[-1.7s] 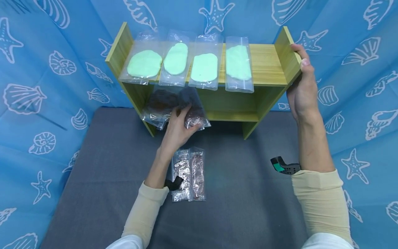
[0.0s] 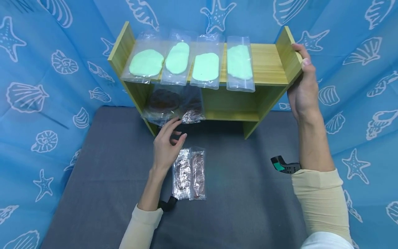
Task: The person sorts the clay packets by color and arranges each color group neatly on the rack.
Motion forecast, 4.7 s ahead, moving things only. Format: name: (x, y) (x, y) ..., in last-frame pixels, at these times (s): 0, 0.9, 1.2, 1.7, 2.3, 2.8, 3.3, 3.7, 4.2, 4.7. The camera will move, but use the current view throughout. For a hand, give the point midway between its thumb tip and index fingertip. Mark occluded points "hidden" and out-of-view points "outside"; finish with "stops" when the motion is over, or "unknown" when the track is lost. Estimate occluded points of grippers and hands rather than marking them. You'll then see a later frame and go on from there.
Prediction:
brown clay packet: (182, 174) (182, 174) (182, 174) (182, 174) (181, 173) (182, 172) (182, 171) (182, 168) (185, 167) (190, 166)
left hand: (188, 127) (179, 159) (179, 166) (183, 172) (187, 172) (187, 172) (186, 172) (185, 171) (190, 170) (194, 171)

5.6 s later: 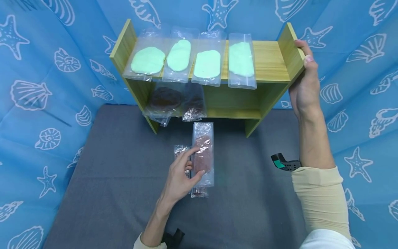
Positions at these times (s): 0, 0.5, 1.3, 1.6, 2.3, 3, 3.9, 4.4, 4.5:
brown clay packet: (203, 154) (209, 143) (212, 122) (214, 113) (216, 105) (215, 104) stops
left hand: (205, 161) (211, 153) (214, 130) (217, 118) (220, 105) (219, 106) (215, 110) (203, 132) (201, 136)

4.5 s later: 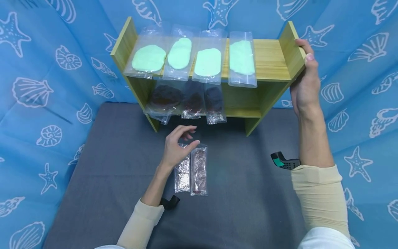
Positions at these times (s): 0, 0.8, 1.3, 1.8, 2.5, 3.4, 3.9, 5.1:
brown clay packet: (182, 172) (182, 172) (182, 172) (182, 166) (184, 165) (183, 164) (183, 160) (198, 151)
left hand: (201, 134) (185, 156) (183, 166) (185, 169) (187, 170) (188, 166) (186, 165) (206, 169)

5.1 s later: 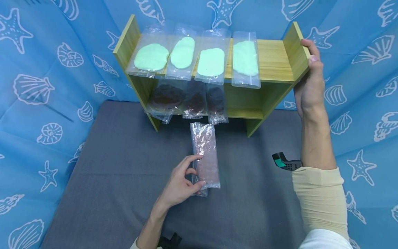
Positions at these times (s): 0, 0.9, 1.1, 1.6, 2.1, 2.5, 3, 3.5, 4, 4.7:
brown clay packet: (205, 155) (222, 134) (225, 126) (232, 114) (234, 108) (236, 105) stops
left hand: (207, 170) (222, 148) (226, 138) (233, 122) (237, 112) (239, 106) (238, 106) (238, 107) (227, 120) (208, 144)

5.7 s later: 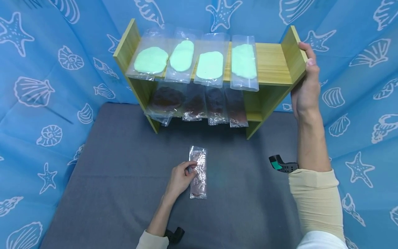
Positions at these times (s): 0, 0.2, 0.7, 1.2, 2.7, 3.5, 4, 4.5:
brown clay packet: (198, 172) (197, 172) (198, 172) (201, 172) (218, 163) (226, 149) (232, 129) (237, 116)
left hand: (201, 168) (199, 168) (202, 169) (203, 169) (215, 166) (226, 154) (231, 131) (239, 115)

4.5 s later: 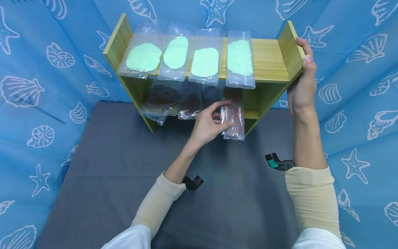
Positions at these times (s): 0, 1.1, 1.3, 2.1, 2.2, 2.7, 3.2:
brown clay packet: (233, 114) (248, 108) stops
left hand: (235, 113) (249, 101) (251, 102) (247, 101) (245, 100) (237, 105) (227, 117)
right hand: (305, 47) (305, 46) (305, 46) (306, 47) (306, 46) (299, 64) (289, 91)

